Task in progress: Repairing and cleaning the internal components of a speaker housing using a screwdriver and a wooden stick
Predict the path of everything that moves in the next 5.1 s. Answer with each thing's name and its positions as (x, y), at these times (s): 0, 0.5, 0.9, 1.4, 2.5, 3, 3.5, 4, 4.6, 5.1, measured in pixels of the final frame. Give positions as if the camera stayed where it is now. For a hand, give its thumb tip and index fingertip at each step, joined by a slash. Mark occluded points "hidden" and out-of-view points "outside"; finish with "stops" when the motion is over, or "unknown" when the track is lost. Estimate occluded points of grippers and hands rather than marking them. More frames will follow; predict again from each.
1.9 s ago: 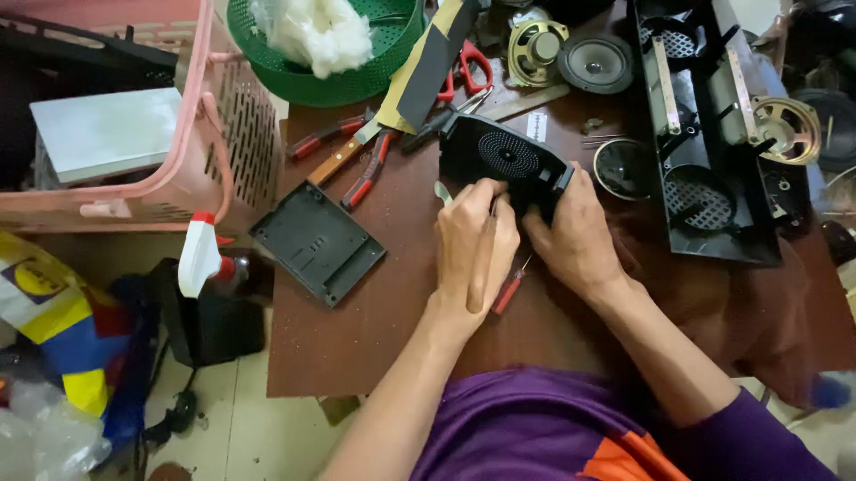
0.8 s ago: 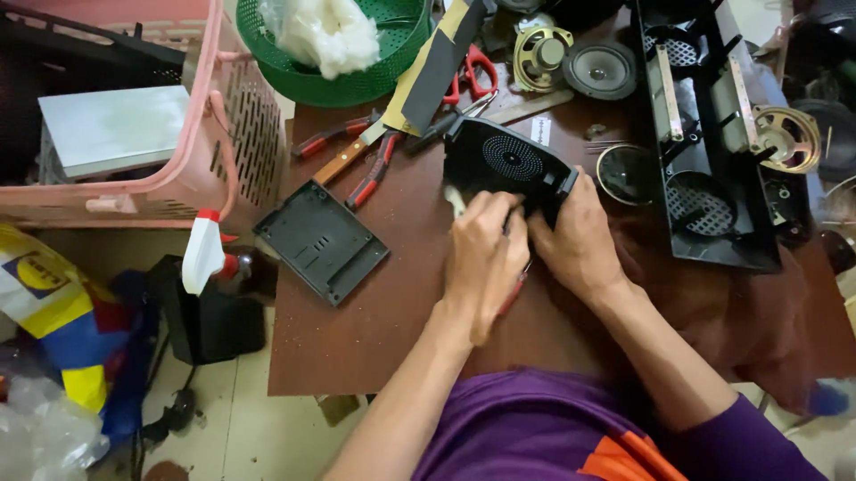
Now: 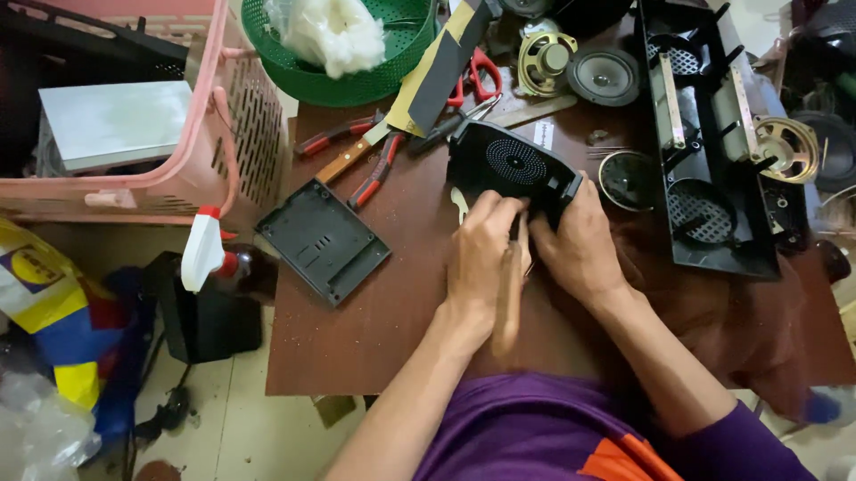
small knife with light wooden handle: (511, 267) (518, 268) (518, 269) (505, 261) (487, 245) (445, 250) (484, 251) (477, 261) (486, 265) (492, 267)
left hand: (522, 222)/(529, 211) (511, 225)/(519, 209) (504, 233)/(521, 210) (509, 214)/(516, 206) (507, 208)/(518, 202) (490, 215)/(488, 204) (509, 214)/(518, 207) (483, 211)/(492, 198) (496, 213)/(510, 203) (492, 219)/(504, 208)
right hand: (533, 221)/(550, 187) (531, 219)/(548, 185) (531, 219)/(549, 185) (529, 220)/(547, 188) (535, 218)/(552, 185) (549, 172)/(564, 160) (538, 181)/(560, 175) (533, 185)/(562, 160) (528, 189)/(562, 166) (525, 193)/(558, 173)

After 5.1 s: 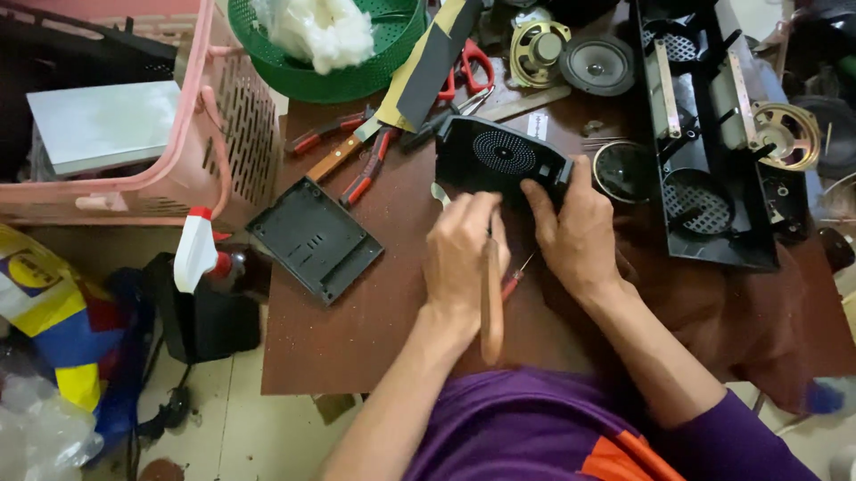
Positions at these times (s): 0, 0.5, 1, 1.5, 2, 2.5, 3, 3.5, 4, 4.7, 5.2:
small knife with light wooden handle: (491, 263) (504, 270) (505, 269) (503, 274) (493, 268) (497, 258) (513, 269) (500, 261) (500, 257) (486, 255) (523, 267)
left hand: (490, 214)/(502, 203) (508, 223)/(518, 213) (512, 223)/(520, 210) (504, 225)/(516, 214) (491, 215)/(503, 206) (492, 219)/(503, 203) (515, 227)/(525, 215) (496, 218)/(506, 203) (491, 224)/(505, 208) (480, 213)/(491, 199) (519, 235)/(526, 212)

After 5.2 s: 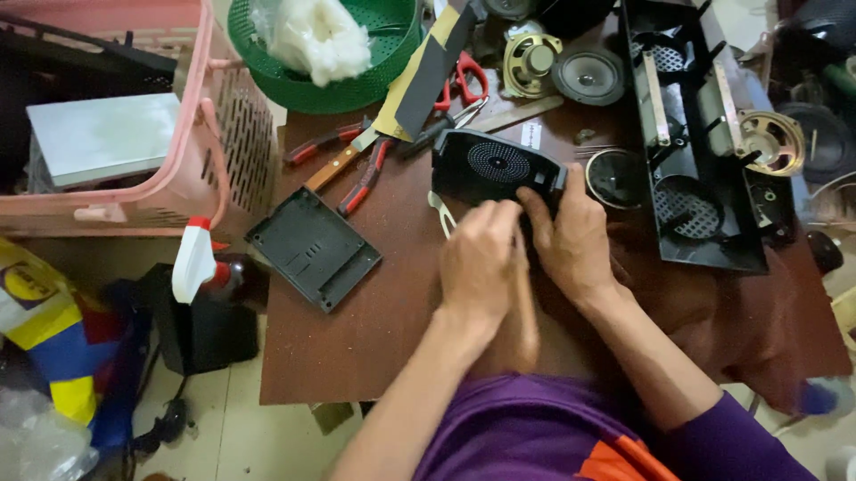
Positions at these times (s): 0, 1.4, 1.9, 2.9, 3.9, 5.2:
small knife with light wooden handle: (519, 270) (479, 263) (459, 259) (419, 231) (466, 248) (469, 242)
left hand: (514, 238)/(522, 215) (477, 217)/(487, 208) (466, 210)/(471, 200) (454, 203)/(465, 192) (468, 203)/(475, 197) (478, 198)/(487, 192)

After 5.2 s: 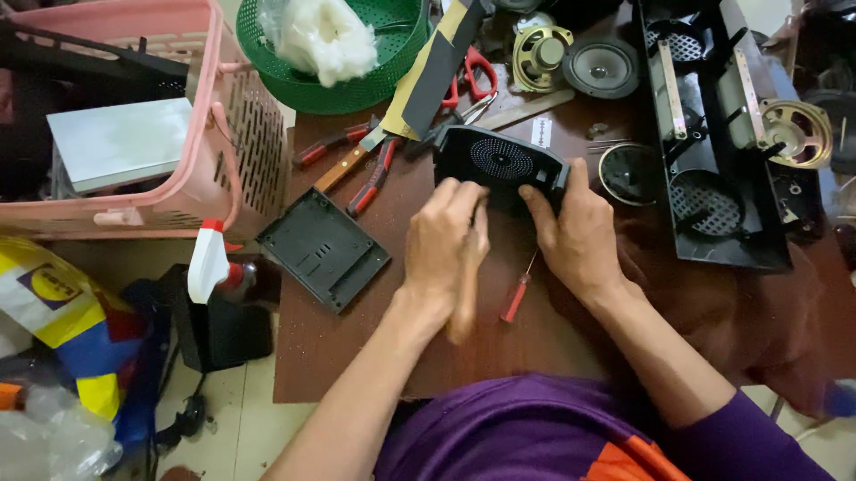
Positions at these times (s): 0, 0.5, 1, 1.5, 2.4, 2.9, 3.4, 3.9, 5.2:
black speaker housing with round grille: (500, 170) (502, 167) (503, 168) (505, 169) (525, 158) (527, 156) (519, 159) stops
small knife with light wooden handle: (471, 247) (487, 248) (473, 249) (450, 245) (419, 300) (366, 288) (387, 260) (353, 272) hidden
flat black plastic cover: (324, 250) (324, 250) (324, 250) (324, 250) (324, 250) (301, 249) (262, 247) (262, 247) hidden
small red-handled screwdriver: (520, 286) (520, 286) (520, 286) (520, 286) (520, 286) (433, 229) (415, 215) stops
white plastic looped tool: (458, 243) (458, 243) (458, 243) (458, 243) (458, 243) (447, 215) (447, 209) stops
left hand: (478, 203)/(487, 197) (476, 210)/(485, 208) (469, 206)/(471, 209) (479, 234)/(487, 227) (514, 271)/(493, 253) (439, 246)/(417, 237) (453, 212)/(443, 213) (425, 206)/(406, 208) (298, 202)/(288, 215)
right hand: (522, 193)/(554, 179) (523, 193)/(555, 177) (522, 192)/(560, 175) (526, 191)/(555, 175) (545, 183)/(579, 163) (548, 178)/(579, 168) (530, 191)/(565, 159) (527, 194)/(557, 166) (524, 190)/(553, 166)

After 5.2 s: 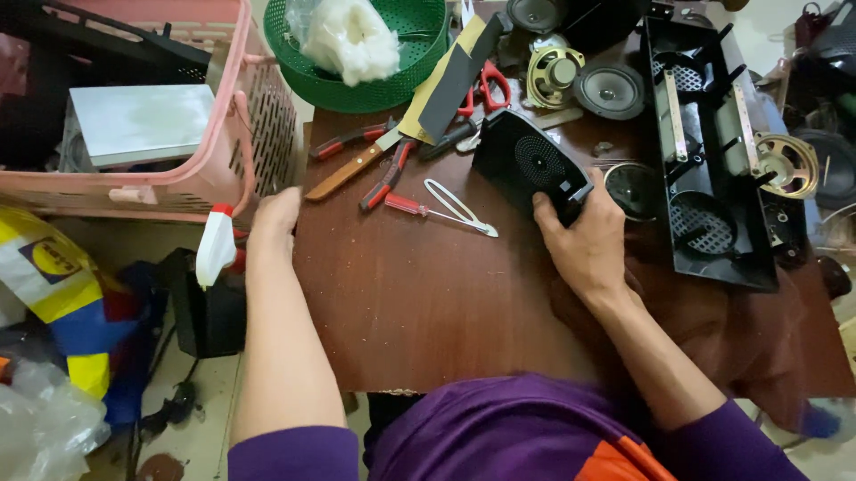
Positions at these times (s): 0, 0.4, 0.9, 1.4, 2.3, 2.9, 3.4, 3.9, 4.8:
small knife with light wooden handle: hidden hidden hidden hidden (441, 243) (418, 200) (426, 192) (428, 181) (433, 198)
flat black plastic cover: hidden hidden hidden (267, 154) (315, 170) stops
left hand: (303, 196)/(291, 208) (310, 190)/(292, 203) (300, 201)/(283, 206) (284, 160)/(273, 157) (516, 258)/(514, 246) (490, 191)/(500, 188) (495, 173)/(501, 177) (500, 171)/(505, 174) (505, 194)/(512, 187)
right hand: (533, 196)/(562, 176) (536, 200)/(564, 180) (532, 196)/(562, 174) (532, 192)/(562, 175) (548, 193)/(576, 172) (544, 195)/(570, 177) (536, 203)/(568, 184) (540, 205)/(570, 188) (542, 212)/(569, 189)

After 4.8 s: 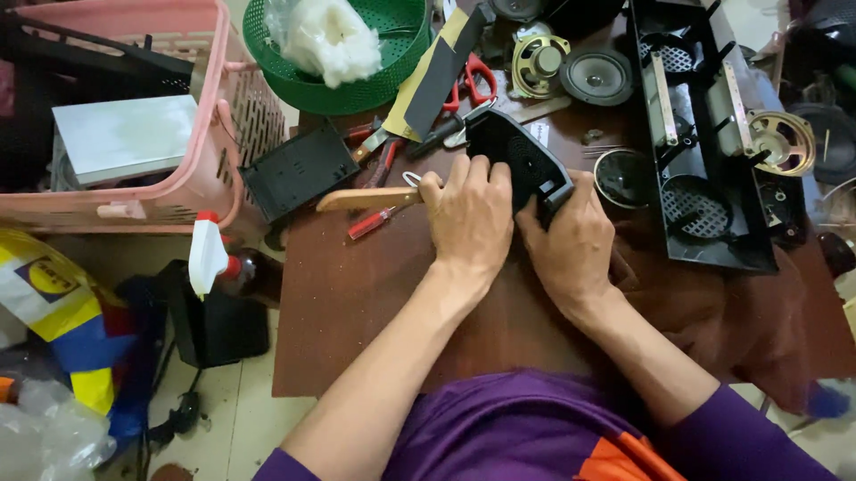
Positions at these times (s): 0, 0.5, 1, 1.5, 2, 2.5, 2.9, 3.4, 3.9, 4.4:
small knife with light wooden handle: (421, 195) (420, 200) (417, 204) (430, 217) (400, 207) (397, 206) (397, 212) (416, 223) (405, 205) (412, 224)
left hand: (494, 187)/(501, 180) (494, 193)/(500, 187) (493, 194)/(502, 185) (504, 205)/(513, 196) (470, 190)/(477, 181) (468, 191)/(476, 185) (468, 197)/(480, 189) (489, 213)/(499, 205) (476, 195)/(486, 190) (486, 219)/(498, 214)

